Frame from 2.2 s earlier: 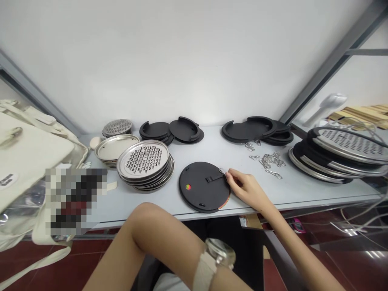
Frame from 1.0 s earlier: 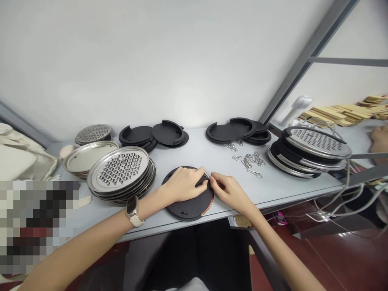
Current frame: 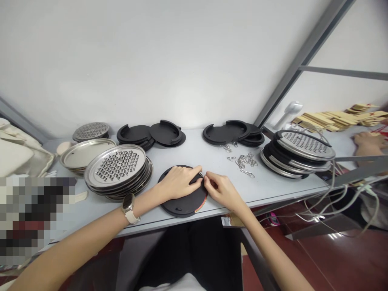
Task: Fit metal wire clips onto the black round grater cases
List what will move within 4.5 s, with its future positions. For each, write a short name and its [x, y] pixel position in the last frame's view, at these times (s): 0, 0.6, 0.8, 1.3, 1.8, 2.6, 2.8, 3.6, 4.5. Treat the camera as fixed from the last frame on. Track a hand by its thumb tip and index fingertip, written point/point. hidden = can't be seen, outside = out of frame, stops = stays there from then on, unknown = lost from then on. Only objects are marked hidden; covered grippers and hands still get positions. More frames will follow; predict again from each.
left hand: [201, 179]/[200, 175] [201, 180]/[199, 176] [200, 180]/[198, 174] [201, 179]/[198, 176] [198, 177]/[194, 173] [200, 181]/[199, 175] [200, 181]/[199, 177] [199, 181]/[197, 179] [195, 175]/[192, 171]

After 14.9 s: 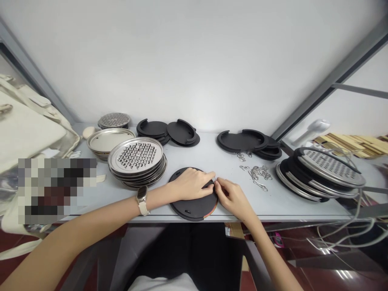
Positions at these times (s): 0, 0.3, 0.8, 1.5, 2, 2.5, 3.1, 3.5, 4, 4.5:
left hand: [213, 185]/[210, 183] [213, 184]/[210, 183] [212, 185]/[211, 182] [208, 179]/[208, 177] [209, 179]/[205, 176] [212, 185]/[209, 182] [212, 185]/[210, 180] [209, 181]/[208, 179] [210, 184]/[206, 179] [212, 187]/[209, 180]

